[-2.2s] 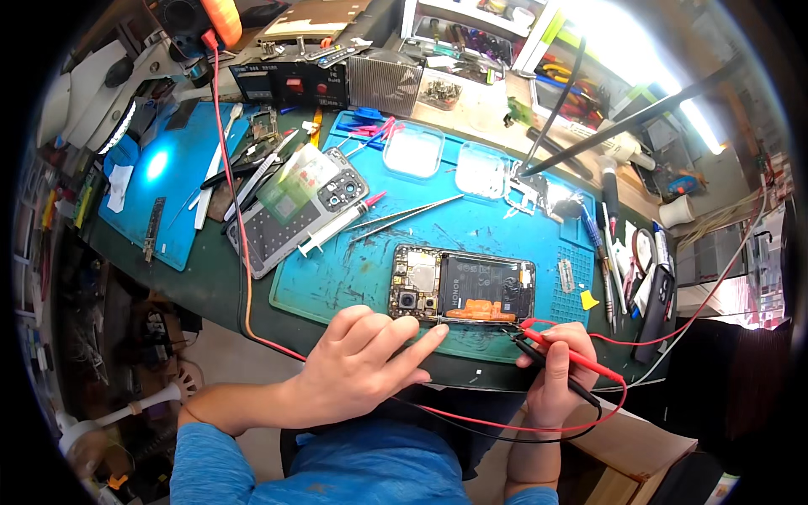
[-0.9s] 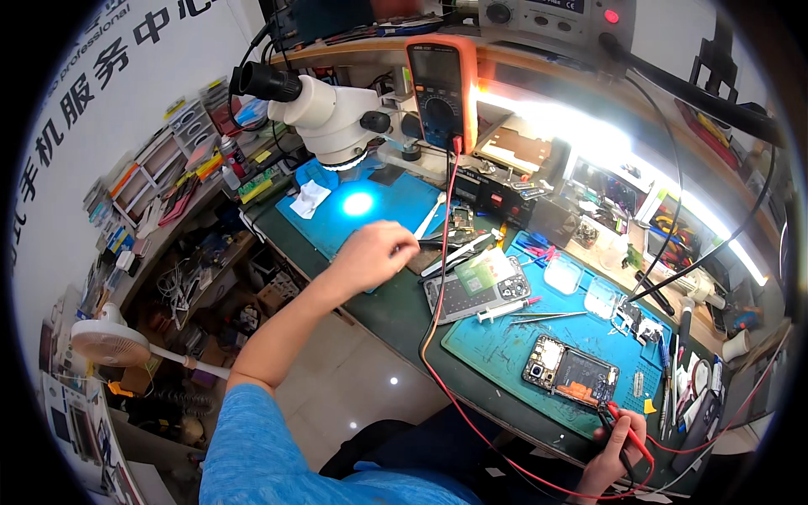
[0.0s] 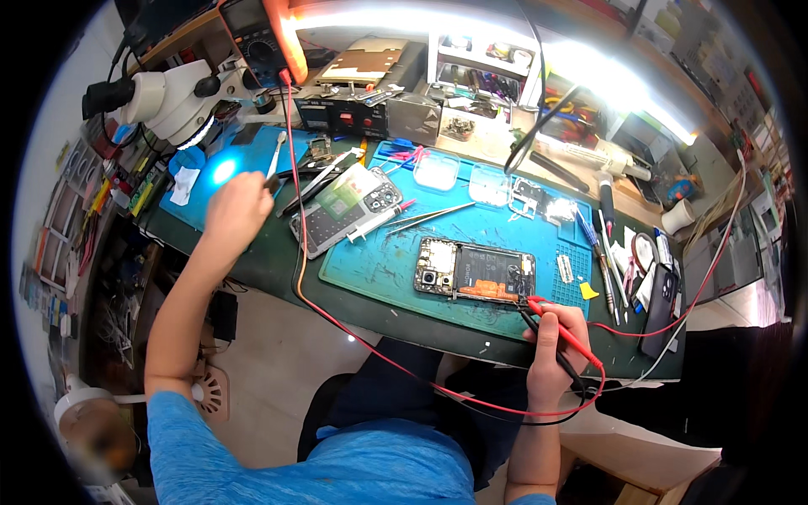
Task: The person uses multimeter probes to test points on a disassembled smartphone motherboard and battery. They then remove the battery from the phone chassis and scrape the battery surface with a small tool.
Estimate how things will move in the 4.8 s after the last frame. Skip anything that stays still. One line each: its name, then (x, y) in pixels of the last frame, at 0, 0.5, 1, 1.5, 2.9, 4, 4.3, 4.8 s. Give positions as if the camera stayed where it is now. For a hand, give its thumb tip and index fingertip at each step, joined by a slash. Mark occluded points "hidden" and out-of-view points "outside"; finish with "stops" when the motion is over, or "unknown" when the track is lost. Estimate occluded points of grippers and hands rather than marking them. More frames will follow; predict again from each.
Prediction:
red multimeter probe: (568, 337) (572, 342) (562, 346) (565, 347) (536, 324) (520, 327) (522, 332) (522, 337)
black multimeter probe: (559, 357) (564, 363) (553, 365) (555, 364) (536, 341) (523, 342) (524, 344) (528, 350)
small brown rectangular block: (271, 184) (441, 311) (452, 318) (444, 312) stops
red alligator clip lead: (537, 300) (540, 298) (526, 291) (523, 285) (471, 263) stops
black alligator clip lead: hidden (524, 307) (520, 318) (521, 312) (482, 320) (470, 319) stops
left hand: (262, 195)/(256, 190) (414, 332)/(446, 310) (421, 336)/(455, 304) (427, 285)/(446, 263) (450, 301)/(483, 247) (443, 305)/(480, 244) (441, 303)/(477, 241) (394, 335)/(403, 314)
right hand: (548, 313)/(542, 310) (548, 315)/(543, 313) (538, 323)/(537, 319) (541, 323)/(540, 317) (509, 313)/(498, 314) (481, 320)/(480, 313) (479, 326)/(478, 314) (477, 332)/(476, 317)

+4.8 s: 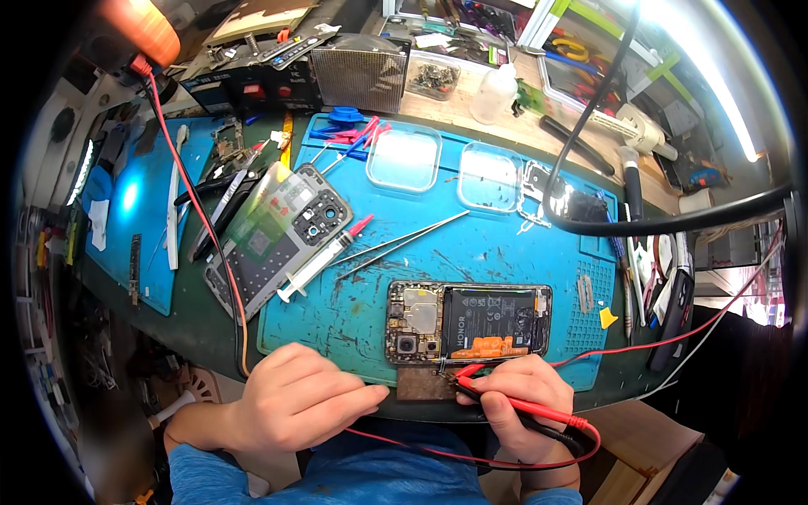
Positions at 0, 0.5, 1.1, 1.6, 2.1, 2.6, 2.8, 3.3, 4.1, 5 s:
red multimeter probe: (530, 408) (465, 468) (429, 454) (431, 456) (535, 423) (612, 411) (608, 407) (395, 458) (373, 455) (377, 456)
black multimeter probe: (537, 427) (483, 491) (450, 471) (487, 443) hidden hidden hidden (504, 412) (509, 427) hidden
red alligator clip lead: (470, 371) (472, 390) (475, 380) (490, 324) (502, 260) stops
black alligator clip lead: (465, 389) (472, 411) hidden hidden hidden hidden hidden hidden (469, 378) (469, 378)
left hand: (368, 411)/(376, 392) (412, 454)/(444, 451) (454, 433)/(471, 431) (475, 431)/(490, 422) (529, 371)/(544, 354) (150, 38)/(161, 47) (146, 35)/(155, 49) (411, 415)/(431, 413) (404, 410)/(414, 398) (407, 408)/(419, 395)
right hand: (473, 398)/(472, 381) (438, 441)/(452, 437) (476, 414)/(477, 402) (508, 400)/(500, 392) (528, 422)/(552, 397) (600, 413)/(614, 393) (590, 406)/(619, 387) (496, 432)/(508, 423) (478, 404)/(473, 393) unknown

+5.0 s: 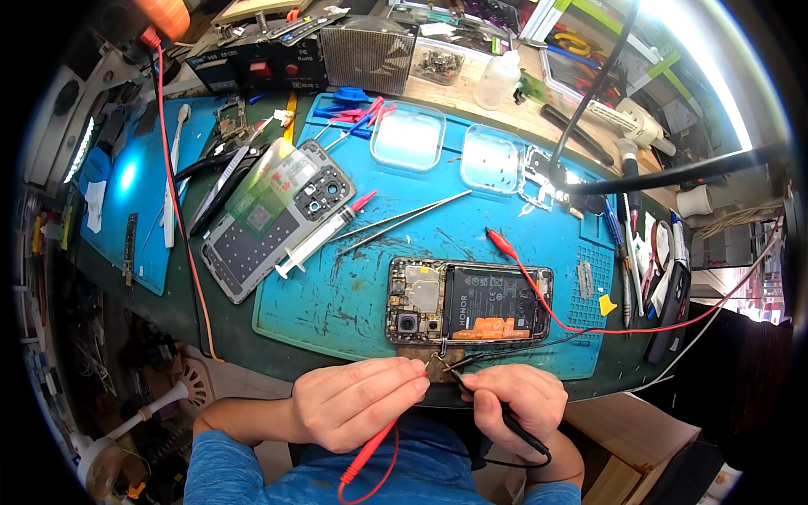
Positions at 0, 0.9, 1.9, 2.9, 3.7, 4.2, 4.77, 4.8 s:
red multimeter probe: (375, 442) (381, 438) (381, 426) (400, 468) (409, 446) (409, 436) stops
black multimeter probe: hidden (506, 409) (504, 400) (476, 444) (485, 422) (490, 413) stops
red alligator clip lead: (501, 244) (501, 244) (501, 244) (501, 244) (499, 382) (482, 381) (474, 377) (476, 375)
left hand: (406, 392)/(419, 378) (402, 393)/(422, 373) (405, 386)/(423, 369) (449, 425)/(476, 421) (470, 397)/(479, 391) (465, 393)/(477, 384) stops

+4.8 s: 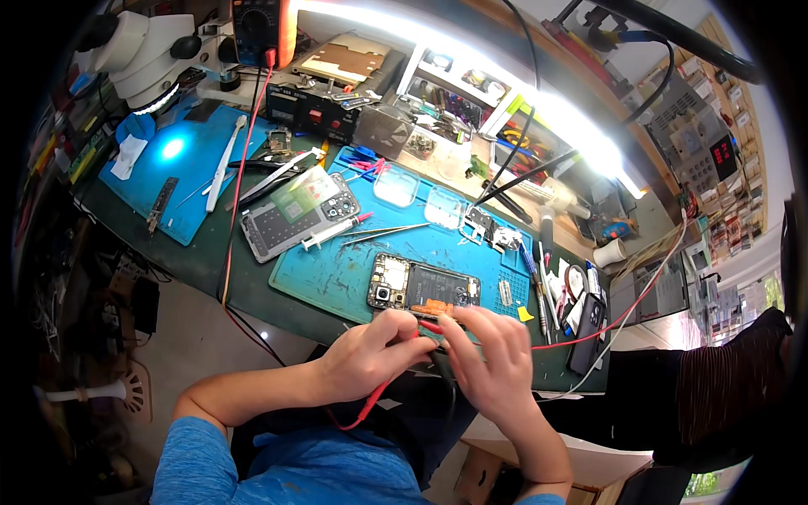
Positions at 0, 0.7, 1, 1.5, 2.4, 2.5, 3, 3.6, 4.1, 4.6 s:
red multimeter probe: (377, 393) (498, 324) (510, 334) (501, 330) (478, 336) (475, 336) (475, 335) (473, 335) (473, 332) (464, 337)
black multimeter probe: (442, 372) (503, 394) (501, 360) (499, 353) (471, 357) (468, 357) (467, 354) (466, 354) (466, 352) (469, 361)
red alligator clip lead: (429, 327) (474, 343) (469, 339) (456, 332) (428, 326) (425, 327) (422, 327) (420, 327) (420, 326) (413, 331)
black alligator clip lead: hidden (467, 358) (451, 361) (455, 342) (426, 334) (423, 335) (420, 337) (419, 336) (420, 334) hidden
left hand: (420, 360)/(428, 343) (452, 343)/(469, 326) (457, 347)/(479, 318) (429, 342)/(434, 327) (382, 369)/(393, 325) (385, 370)/(390, 328) (383, 363)/(389, 329) unknown
right hand: (454, 350)/(448, 325) (468, 367)/(489, 342) (486, 328)/(479, 326) (498, 317)/(474, 319) (441, 326)/(432, 321) (438, 325)/(427, 322) (433, 330)/(426, 324) (428, 330)/(424, 322) (432, 325)/(423, 323) (420, 330)/(414, 326)

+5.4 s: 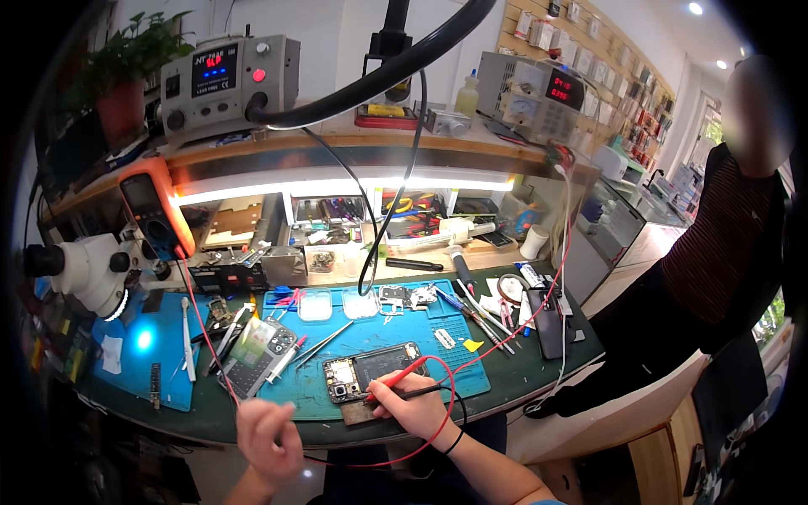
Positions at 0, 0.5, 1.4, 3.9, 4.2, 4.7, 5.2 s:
left hand: (286, 421)/(287, 406) (289, 298)/(294, 278) (285, 313)/(289, 292) stops

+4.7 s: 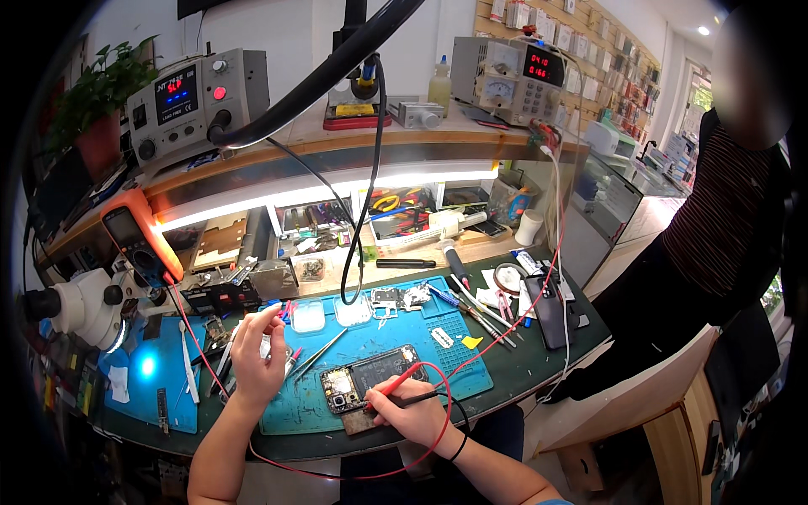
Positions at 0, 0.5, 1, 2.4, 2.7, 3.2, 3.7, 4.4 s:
red multimeter probe: (398, 381) (398, 382) (399, 382) (400, 386) (403, 383) (416, 379) (454, 331) (414, 326)
black multimeter probe: (413, 399) (413, 400) (414, 399) (418, 401) (418, 401) (430, 395) (464, 346) (424, 340)
red alligator clip lead: hidden hidden hidden hidden hidden (383, 400) (425, 352) (387, 352)
right hand: (370, 396)/(368, 398) (370, 396)/(368, 398) (371, 397)/(369, 398) (374, 398)/(371, 400) (374, 398)/(372, 399) (387, 387)/(380, 390) (432, 335)/(425, 344) (390, 343)/(387, 349)

